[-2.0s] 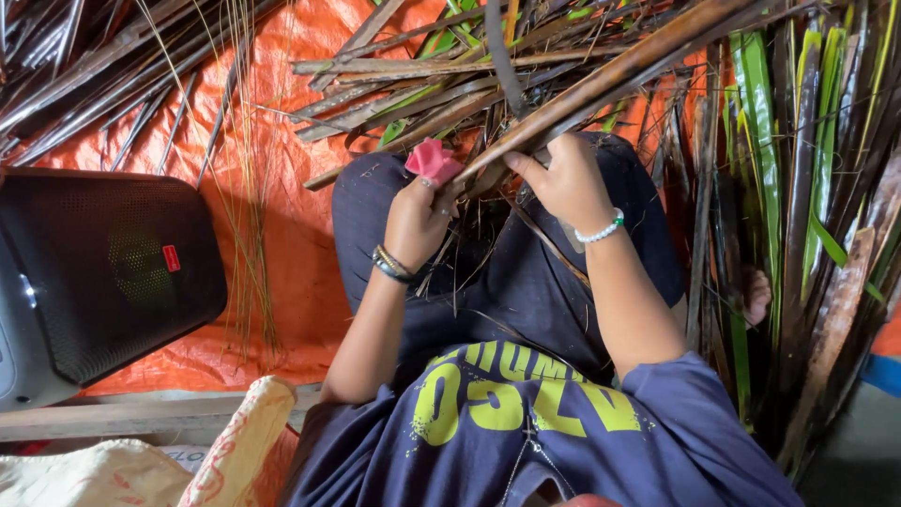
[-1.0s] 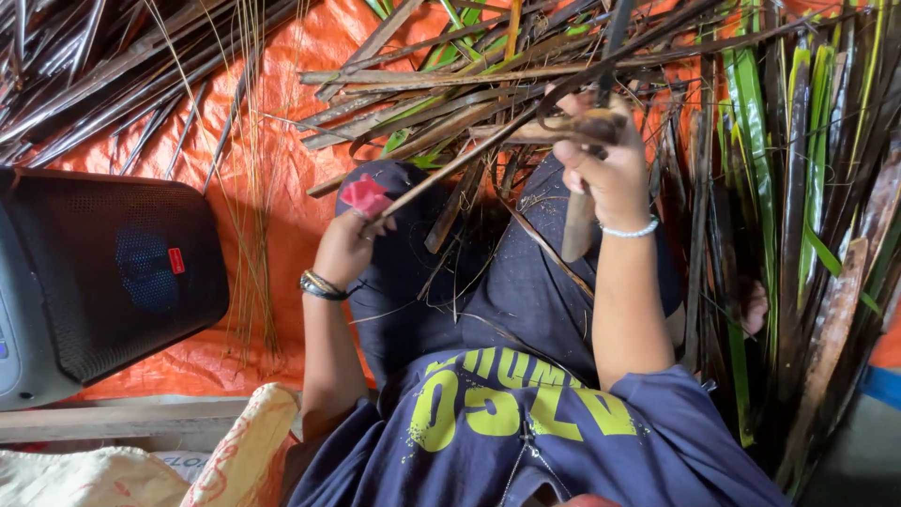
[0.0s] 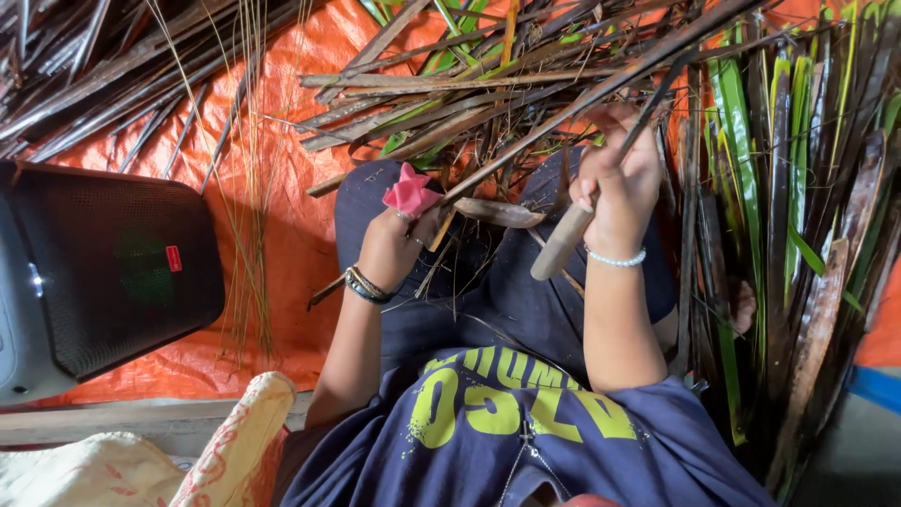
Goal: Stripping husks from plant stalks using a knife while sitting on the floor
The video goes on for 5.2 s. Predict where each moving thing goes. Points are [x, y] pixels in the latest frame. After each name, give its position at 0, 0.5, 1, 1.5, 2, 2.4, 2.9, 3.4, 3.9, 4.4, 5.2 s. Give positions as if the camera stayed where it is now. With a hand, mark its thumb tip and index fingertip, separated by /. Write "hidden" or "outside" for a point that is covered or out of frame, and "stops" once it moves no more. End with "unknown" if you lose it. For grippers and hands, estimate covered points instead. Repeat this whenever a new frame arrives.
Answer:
curved knife with wooden handle: [619, 155] [641, 132] [524, 158] [497, 178] [655, 132] [608, 87] [552, 85] [502, 109] [586, 69] [566, 81] [604, 94]
long brown palm leaf stalk: [591, 101] [632, 146] [607, 123] [592, 160] [324, 120] [335, 109] [490, 111] [512, 82] [355, 117] [393, 98] [516, 25]
left hand: [439, 213]/[433, 208] [433, 217]/[430, 204] [495, 212]/[481, 193] [469, 230]/[457, 232] [227, 175]/[240, 172] [268, 182]/[269, 189] [427, 192]/[418, 194] [453, 165]/[454, 154] [336, 155]/[349, 141] [369, 160]/[377, 114] [389, 176]/[389, 153]
right hand: [612, 140]/[611, 118] [616, 146]/[611, 127] [512, 178]/[504, 179] [482, 220]/[501, 223] [625, 135]/[630, 124] [567, 97]/[583, 71] [503, 107]/[531, 103] [469, 162]/[493, 139] [557, 108]/[574, 102] [529, 89]/[537, 83] [577, 77]/[584, 66]

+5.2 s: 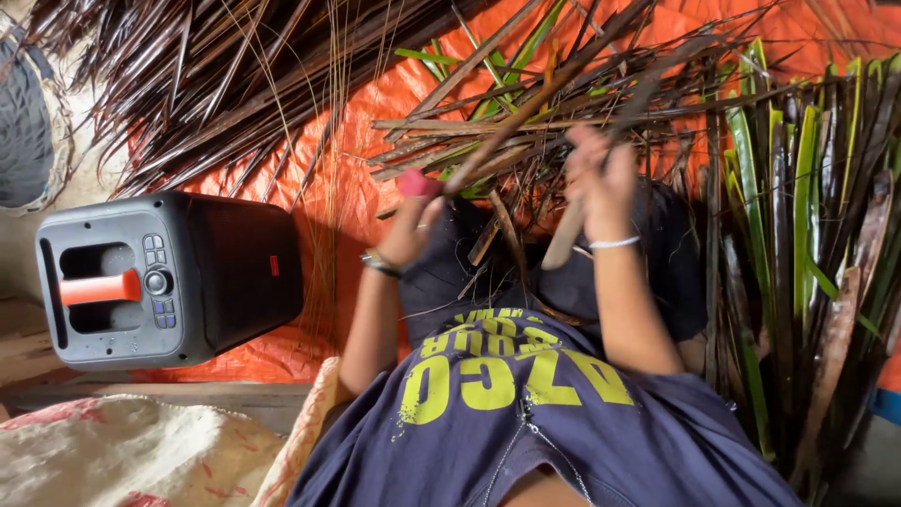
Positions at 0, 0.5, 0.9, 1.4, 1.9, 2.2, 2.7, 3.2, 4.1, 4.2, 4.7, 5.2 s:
curved knife with wooden handle: [605, 152] [563, 175] [530, 191] [512, 204] [503, 186] [549, 174] [687, 123] [658, 141] [533, 190] [519, 211] [505, 241] [504, 256]
long brown palm leaf stalk: [542, 96] [583, 109] [543, 106] [536, 100] [544, 102] [484, 121] [525, 119] [482, 104] [633, 116] [631, 117] [586, 117] [626, 134]
left hand: [442, 205]/[443, 188] [498, 222]/[496, 206] [508, 230]/[501, 219] [492, 215]/[487, 201] [481, 211]/[481, 208] [389, 181]/[393, 177] [321, 187]/[324, 195] [371, 202]/[376, 193] [477, 226]/[481, 229] [488, 227]/[493, 226] [482, 247]/[470, 251] [488, 248]/[482, 263]
right hand: [585, 140]/[591, 132] [522, 186]/[550, 177] [501, 216]/[521, 204] [490, 220]/[501, 212] [487, 200]/[509, 216] [532, 195]/[541, 191] [678, 142]/[685, 132] [662, 136]/[656, 133] [546, 210]/[537, 164] [535, 225]/[529, 173] [524, 256]/[497, 222] [522, 266]/[495, 240]

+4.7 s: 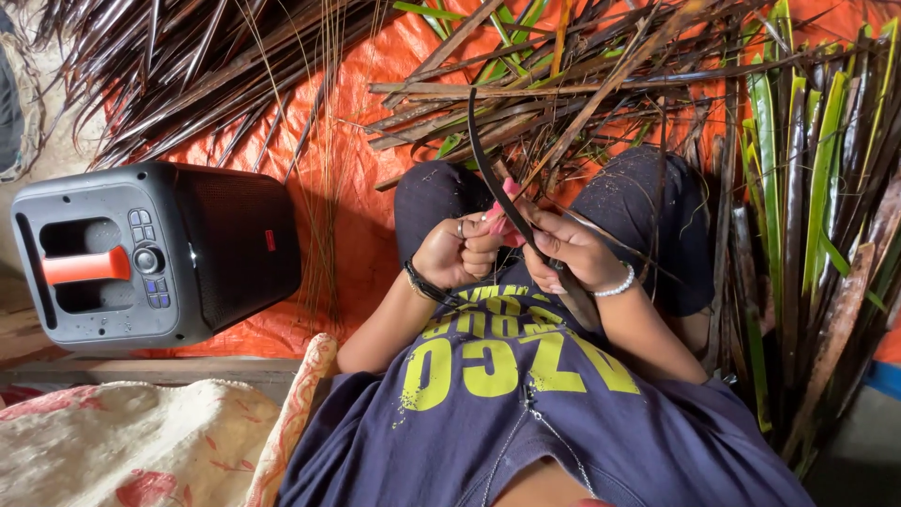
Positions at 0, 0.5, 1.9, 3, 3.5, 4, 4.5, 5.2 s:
curved knife with wooden handle: [518, 218] [516, 235] [526, 210] [632, 144] [717, 97] hidden hidden [536, 166]
long brown palm leaf stalk: [612, 82] [656, 102] [666, 89] [635, 119] [611, 122] [593, 117] [584, 137] [633, 98]
left hand: [492, 224]/[479, 229] [498, 225]/[492, 241] [496, 216]/[497, 227] [430, 231]/[430, 243] [365, 268]/[370, 265] [345, 283]/[345, 284] [354, 252]/[359, 246] [495, 203]/[490, 181]
right hand: [538, 235]/[510, 198] [535, 245]/[508, 217] [542, 234]/[523, 191] [632, 152]/[621, 117] [712, 97]/[709, 66] unknown

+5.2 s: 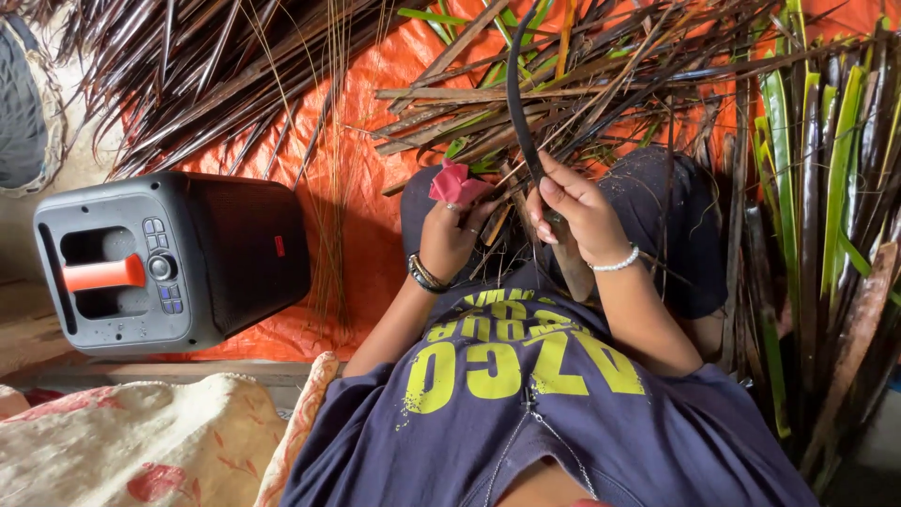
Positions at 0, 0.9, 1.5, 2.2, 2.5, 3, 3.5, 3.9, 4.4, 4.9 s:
curved knife with wooden handle: [536, 166] [499, 209] [496, 214] [575, 172] [502, 227] [553, 185] [611, 154] [657, 139] [848, 76] outside
long brown palm leaf stalk: [633, 96] [627, 97] [630, 111] [621, 124] [632, 119] [617, 122] [613, 129] [591, 142] [562, 157] [578, 139]
left hand: [497, 204]/[491, 182] [484, 201]/[486, 209] [468, 214]/[479, 219] [463, 211]/[468, 225] [485, 217]/[491, 230] [471, 219]/[474, 232] [438, 229]/[444, 241] [396, 242]/[399, 253] [340, 266]/[341, 257] [356, 247]/[357, 243]
right hand: [544, 183]/[532, 149] [508, 217]/[492, 184] [510, 227]/[493, 195] [581, 190]/[573, 139] [510, 241]/[491, 204] [565, 205]/[551, 162] [615, 169]/[604, 120] [662, 147]/[657, 100] [843, 56]/outside [786, 89]/[804, 45]

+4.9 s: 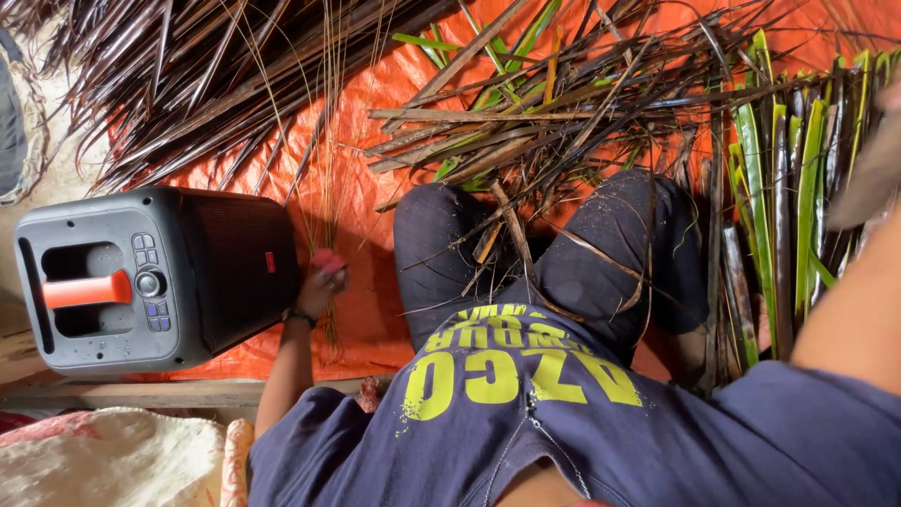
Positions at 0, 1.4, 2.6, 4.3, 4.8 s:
curved knife with wooden handle: [876, 169] [492, 232] [526, 225] [836, 212] [499, 246]
long brown palm leaf stalk: [563, 162] [606, 124] [611, 129] [556, 179] [581, 145]
left hand: [345, 264]/[347, 260] [486, 228]/[486, 212] [478, 228]/[487, 232] [326, 275]/[331, 271] [451, 242]/[453, 241]
right hand: [755, 121]/[769, 81] [505, 250]/[489, 211] [537, 231]/[516, 196] [842, 183]/[849, 170] [512, 254]/[496, 210]

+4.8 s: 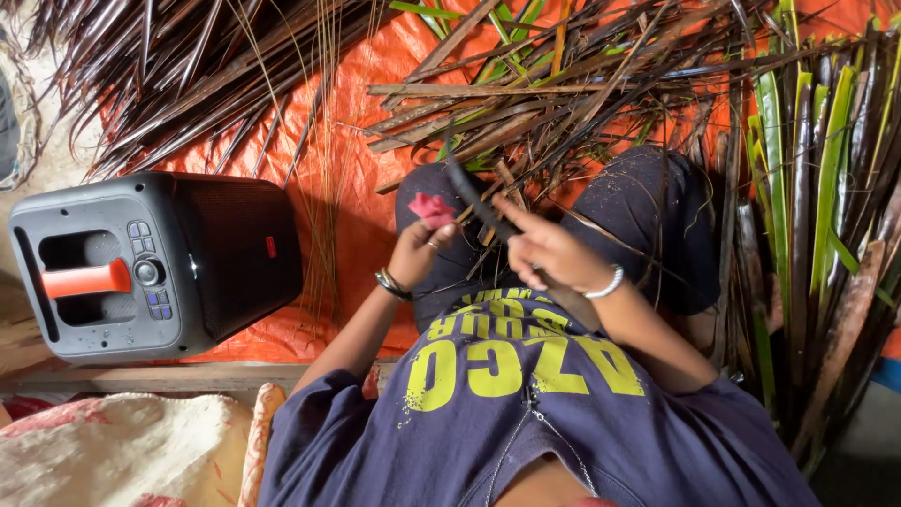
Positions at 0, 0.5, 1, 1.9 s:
curved knife with wooden handle: [504, 230] [495, 245] [551, 200] [506, 234]
long brown palm leaf stalk: [591, 120] [596, 131] [596, 122] [613, 139]
left hand: [454, 225]/[455, 223] [473, 235]/[478, 240] [447, 239]/[450, 246] [453, 247]/[455, 251]
right hand: [518, 239]/[500, 191] [503, 254]/[478, 224] [559, 202]/[536, 167] [514, 242]/[497, 206]

